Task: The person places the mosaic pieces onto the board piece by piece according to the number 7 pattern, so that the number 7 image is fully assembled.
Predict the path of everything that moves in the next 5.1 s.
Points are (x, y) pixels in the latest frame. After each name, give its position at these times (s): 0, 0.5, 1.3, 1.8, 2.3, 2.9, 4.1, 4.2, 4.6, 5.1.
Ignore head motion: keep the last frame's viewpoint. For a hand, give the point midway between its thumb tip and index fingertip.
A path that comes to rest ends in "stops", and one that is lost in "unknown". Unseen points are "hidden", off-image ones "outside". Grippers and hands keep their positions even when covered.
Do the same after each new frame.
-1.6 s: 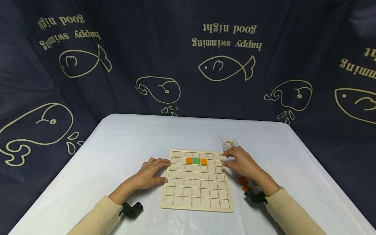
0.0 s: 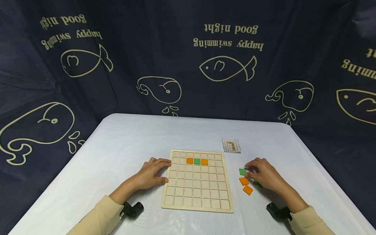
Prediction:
green square mosaic tile: (243, 172) (243, 171) (243, 171) (242, 171) (240, 168) (231, 165) (211, 162) (210, 162) (207, 164) (206, 167)
right hand: (247, 172) (248, 174) (247, 174) (247, 173) (243, 170) (235, 167) (214, 165) (213, 165) (210, 166) (208, 169)

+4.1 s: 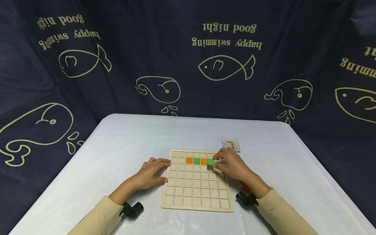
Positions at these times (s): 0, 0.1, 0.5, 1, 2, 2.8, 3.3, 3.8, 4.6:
green square mosaic tile: (211, 162) (210, 162) (206, 164) (205, 167) stops
right hand: (214, 164) (213, 164) (209, 166) (207, 169) (207, 170) (207, 169) (212, 164) (219, 164) (233, 170)

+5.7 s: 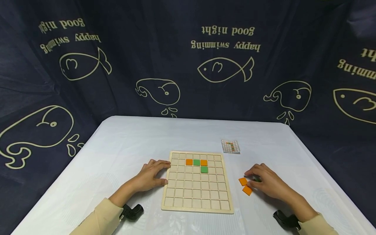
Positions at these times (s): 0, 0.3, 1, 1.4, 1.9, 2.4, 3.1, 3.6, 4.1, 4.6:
orange square mosaic tile: (243, 181) (243, 181) (243, 181) (243, 181) (240, 178) (232, 174) (220, 171) (213, 172) (210, 174) (206, 174)
right hand: (247, 181) (249, 182) (247, 182) (246, 182) (243, 180) (236, 177) (223, 173) (216, 174) (213, 176) (209, 176)

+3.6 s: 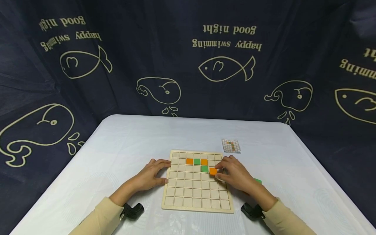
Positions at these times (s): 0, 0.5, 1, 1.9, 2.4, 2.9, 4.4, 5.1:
orange square mosaic tile: (213, 172) (210, 173) (207, 174) (205, 175) stops
right hand: (216, 174) (213, 175) (210, 176) (207, 179) (208, 179) (210, 175) (241, 174) (255, 181)

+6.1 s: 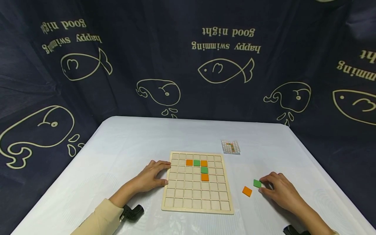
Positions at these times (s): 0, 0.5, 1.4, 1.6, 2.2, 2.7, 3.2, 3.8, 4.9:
green square mosaic tile: (257, 183) (257, 184) (251, 181) (247, 180) (233, 177) (222, 178) (212, 182) (206, 184) (205, 185)
right hand: (262, 188) (262, 188) (255, 184) (251, 183) (237, 180) (226, 181) (215, 184) (210, 187) (208, 188)

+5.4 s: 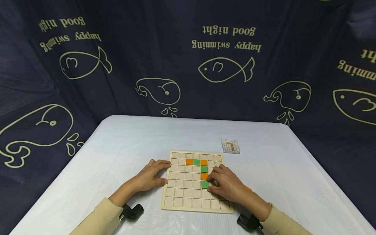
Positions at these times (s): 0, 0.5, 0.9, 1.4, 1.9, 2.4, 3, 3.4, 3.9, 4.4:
right hand: (208, 187) (209, 186) (213, 183) (222, 180) (232, 180) (242, 185) (248, 192) (249, 194) stops

